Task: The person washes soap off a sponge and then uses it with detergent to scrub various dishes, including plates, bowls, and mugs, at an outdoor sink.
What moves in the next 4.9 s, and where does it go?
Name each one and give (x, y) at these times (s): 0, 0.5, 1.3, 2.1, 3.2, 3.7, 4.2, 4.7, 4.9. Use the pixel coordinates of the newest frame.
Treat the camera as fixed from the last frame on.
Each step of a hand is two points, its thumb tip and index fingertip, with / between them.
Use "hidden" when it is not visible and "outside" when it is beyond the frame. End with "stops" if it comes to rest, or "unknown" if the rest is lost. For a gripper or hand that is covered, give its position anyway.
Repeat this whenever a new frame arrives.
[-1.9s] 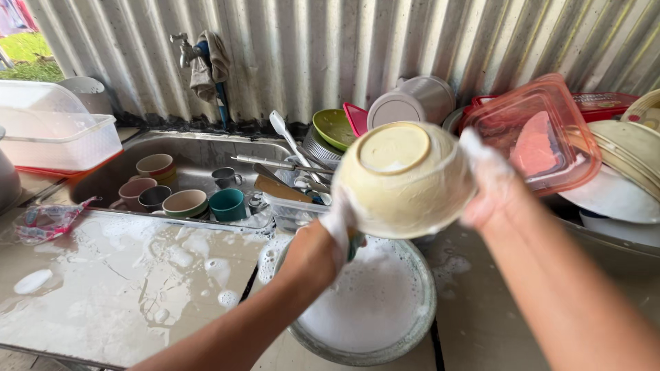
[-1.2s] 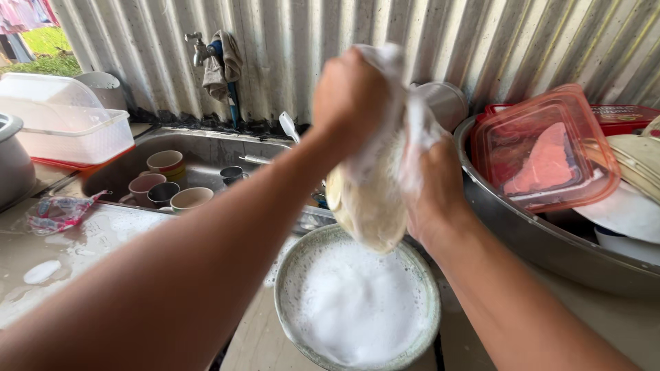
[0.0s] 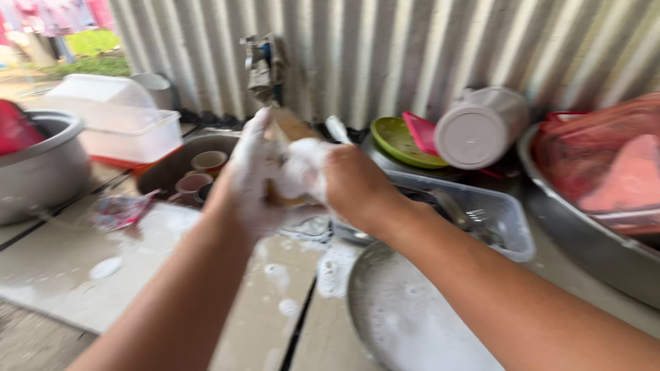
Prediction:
cream patterned bowl: (291, 139) (130, 219) hidden hidden (199, 246) stops
cream patterned bowl: outside outside outside outside (501, 210) (457, 218) (485, 181) (480, 180) (495, 164)
soapy yellow-green sponge: (274, 189) (153, 256) (550, 219) (567, 218) (506, 225) (516, 237) (449, 134) (452, 130) hidden
left hand: (268, 118)/(305, 142) (135, 235)/(134, 237) (588, 165)/(586, 178) (582, 172)/(579, 182) (512, 214)/(494, 220) (532, 230)/(513, 222) (497, 128)/(494, 131) (468, 119)/(478, 127) (513, 135)/(518, 142)
right hand: (309, 177)/(302, 169) (274, 243)/(276, 227) outside outside (575, 178)/(494, 193) (518, 177)/(464, 210) (479, 154)/(428, 167) (471, 170)/(427, 176) (469, 179)/(426, 182)

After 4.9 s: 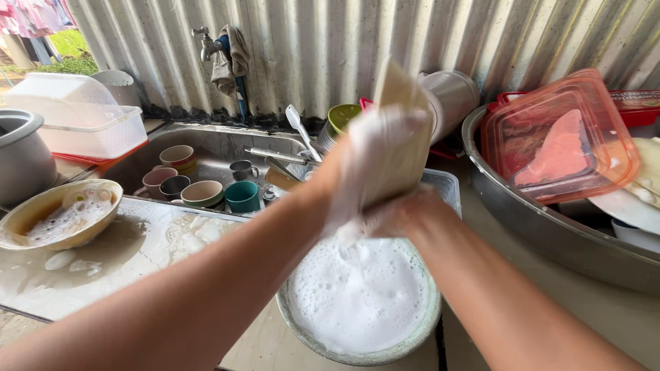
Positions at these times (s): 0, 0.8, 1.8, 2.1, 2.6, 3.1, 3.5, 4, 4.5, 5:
cream patterned bowl: (397, 139) (378, 173) (413, 143) (382, 182) (376, 128) (401, 171) (349, 125) (190, 141) (64, 194) (52, 202)
soapy yellow-green sponge: hidden hidden hidden hidden hidden hidden (366, 193) (188, 183) (24, 213) (125, 151)
left hand: (402, 111)/(416, 118) (306, 153)/(343, 177) (401, 160)/(397, 147) (400, 110)/(373, 111) (371, 134)/(394, 136) (365, 134)/(374, 139) (359, 123)/(374, 130) (169, 144)/(185, 148) (32, 208)/(29, 207) (149, 154)/(134, 143)
right hand: (392, 157)/(355, 162) (436, 146)/(403, 155) (443, 91)/(404, 109) (433, 90)/(397, 113) (381, 128)/(380, 138) (415, 112)/(392, 133) (365, 130)/(353, 108) (201, 177)/(184, 166) (100, 206)/(114, 206) (177, 175)/(172, 163)

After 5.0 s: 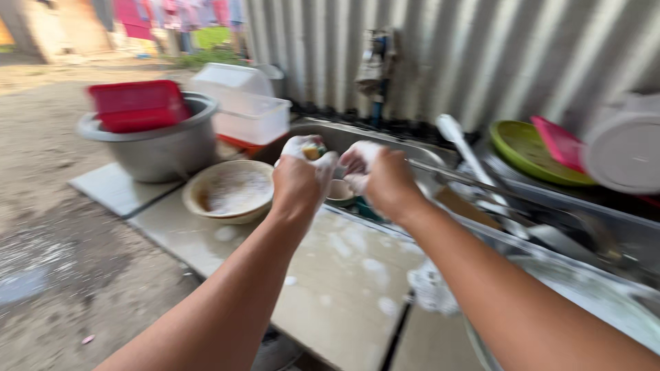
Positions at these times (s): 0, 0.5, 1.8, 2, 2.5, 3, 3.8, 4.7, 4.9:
soapy yellow-green sponge: (311, 151) outside (535, 323) (625, 270) (649, 234) outside hidden hidden hidden
left hand: (333, 157)/(318, 144) outside (507, 330)/(512, 326) (642, 254)/(627, 267) (643, 223)/(623, 223) outside outside outside outside
right hand: (349, 182)/(346, 169) outside outside outside outside/(648, 209) (625, 220)/(583, 212) (597, 228)/(566, 214) (591, 238)/(539, 233) (586, 242)/(530, 239)

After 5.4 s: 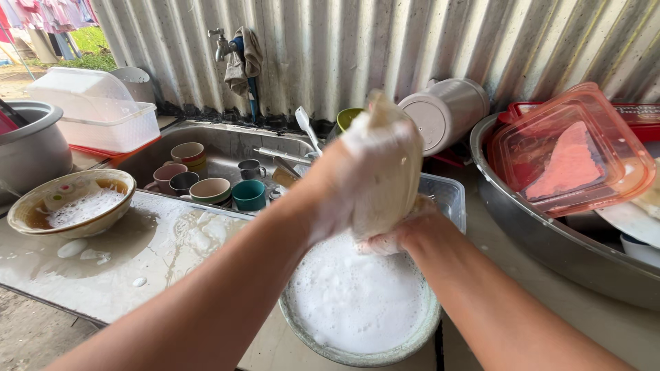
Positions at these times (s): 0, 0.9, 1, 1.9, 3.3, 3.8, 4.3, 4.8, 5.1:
cream patterned bowl: (387, 170) (380, 185) (360, 187) (400, 176) (418, 176) (422, 176) (393, 142) (360, 110) (368, 110)
soapy yellow-green sponge: hidden (351, 176) (358, 161) (380, 165) (352, 236) (401, 157) (389, 133) (391, 129) (392, 126)
left hand: (397, 119)/(410, 138) (349, 183)/(345, 183) (360, 166)/(357, 152) (384, 163)/(401, 133) (347, 217)/(351, 232) (404, 189)/(400, 173) (393, 182)/(392, 183) (380, 99)/(386, 110) (374, 123)/(386, 129)
right hand: (401, 166)/(363, 169) (420, 159)/(382, 166) (404, 163)/(368, 170) (416, 115)/(378, 146) (469, 116)/(445, 132) (469, 97)/(423, 111) (445, 86)/(409, 98) (405, 100)/(392, 96) (375, 118)/(372, 116)

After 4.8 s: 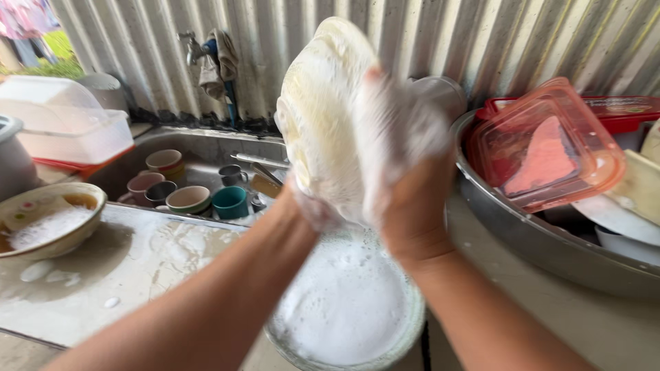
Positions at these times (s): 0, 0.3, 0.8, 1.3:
cream patterned bowl: (330, 118) (342, 116) (380, 197) (316, 108)
left hand: (357, 102)/(364, 113) (352, 127)/(366, 132) (370, 145)/(361, 141) (334, 98)/(357, 126)
right hand: (376, 108)/(364, 102) (349, 124)/(347, 121) (403, 106)/(375, 120) (328, 129)/(333, 117)

